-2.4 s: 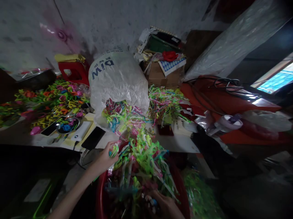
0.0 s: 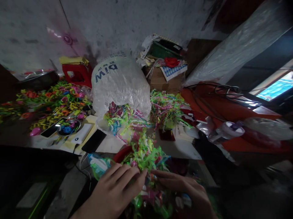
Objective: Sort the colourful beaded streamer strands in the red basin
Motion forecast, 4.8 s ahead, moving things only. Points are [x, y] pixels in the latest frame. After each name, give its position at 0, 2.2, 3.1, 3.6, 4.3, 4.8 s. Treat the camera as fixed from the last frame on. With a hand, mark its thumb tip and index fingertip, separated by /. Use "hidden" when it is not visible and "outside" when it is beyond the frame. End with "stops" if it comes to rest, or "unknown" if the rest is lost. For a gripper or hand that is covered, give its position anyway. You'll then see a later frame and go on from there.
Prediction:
bunch of colourful streamer strands: [103, 167] hidden [96, 160] [93, 161] [96, 163] [103, 169]
small beaded streamer strand: [181, 200] [179, 121] hidden hidden hidden hidden
right hand: [163, 195]/[159, 185] [172, 120]/[174, 122] [152, 168]/[143, 159] [167, 174]/[144, 163] [162, 179]/[144, 169] [160, 192]/[149, 193]

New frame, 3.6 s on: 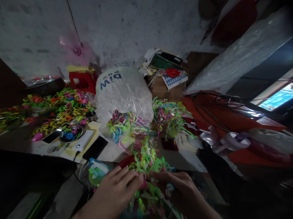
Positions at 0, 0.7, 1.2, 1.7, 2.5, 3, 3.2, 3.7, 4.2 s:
bunch of colourful streamer strands: [98, 172] [101, 174] [106, 180] [127, 175] [133, 167] [99, 171] [98, 173] [114, 170] [129, 168]
left hand: [134, 181]/[142, 178] [130, 185]/[148, 174] [138, 201]/[147, 193] [131, 174]/[133, 171] [139, 166]/[137, 166] [131, 173]/[134, 173] [133, 176]/[139, 174] [150, 197]/[147, 183] [133, 170]/[136, 159]
right hand: [173, 189]/[149, 176] [168, 194]/[149, 182] [166, 209]/[154, 210] unknown

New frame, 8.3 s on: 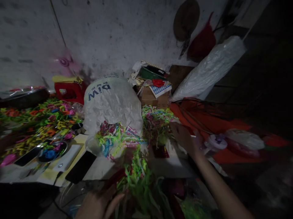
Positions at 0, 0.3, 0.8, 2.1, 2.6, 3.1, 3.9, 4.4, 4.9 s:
bunch of colourful streamer strands: [117, 190] [122, 189] [124, 195] [136, 212] hidden hidden hidden hidden hidden
left hand: [117, 192]/[117, 192] [109, 202]/[122, 176] [123, 199]/[128, 189] outside/[142, 198] unknown
right hand: [169, 125]/[164, 131] [135, 178]/[132, 175] [131, 200]/[126, 191] outside [175, 130]/[172, 129] [167, 189]/[162, 185] outside outside outside

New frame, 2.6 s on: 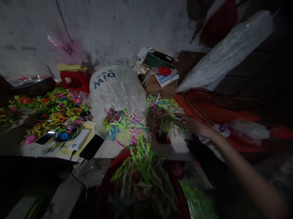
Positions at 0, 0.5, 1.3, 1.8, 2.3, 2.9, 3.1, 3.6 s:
right hand: [180, 116]/[177, 116] [169, 166]/[164, 163] outside outside/[144, 217] outside/[143, 215] [144, 218]/[142, 205] [141, 208]/[141, 192] [151, 197]/[149, 197]

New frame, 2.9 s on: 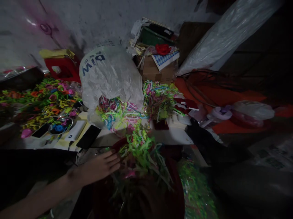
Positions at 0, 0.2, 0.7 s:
left hand: [112, 167]/[118, 165] [115, 167]/[119, 167] [110, 170]/[123, 151]
right hand: [139, 199]/[137, 187] [136, 190]/[136, 176] [143, 182]/[142, 181]

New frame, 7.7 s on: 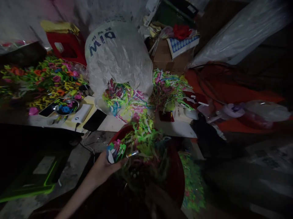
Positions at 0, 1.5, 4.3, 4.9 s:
bunch of pink, blue and green streamer strands: [116, 151] [98, 155] [112, 155] [112, 161]
left hand: [126, 159]/[124, 145] [108, 150]/[107, 149] [116, 159]/[118, 149] [116, 163]/[117, 152]
right hand: [148, 189]/[145, 195] [140, 172]/[133, 172] unknown

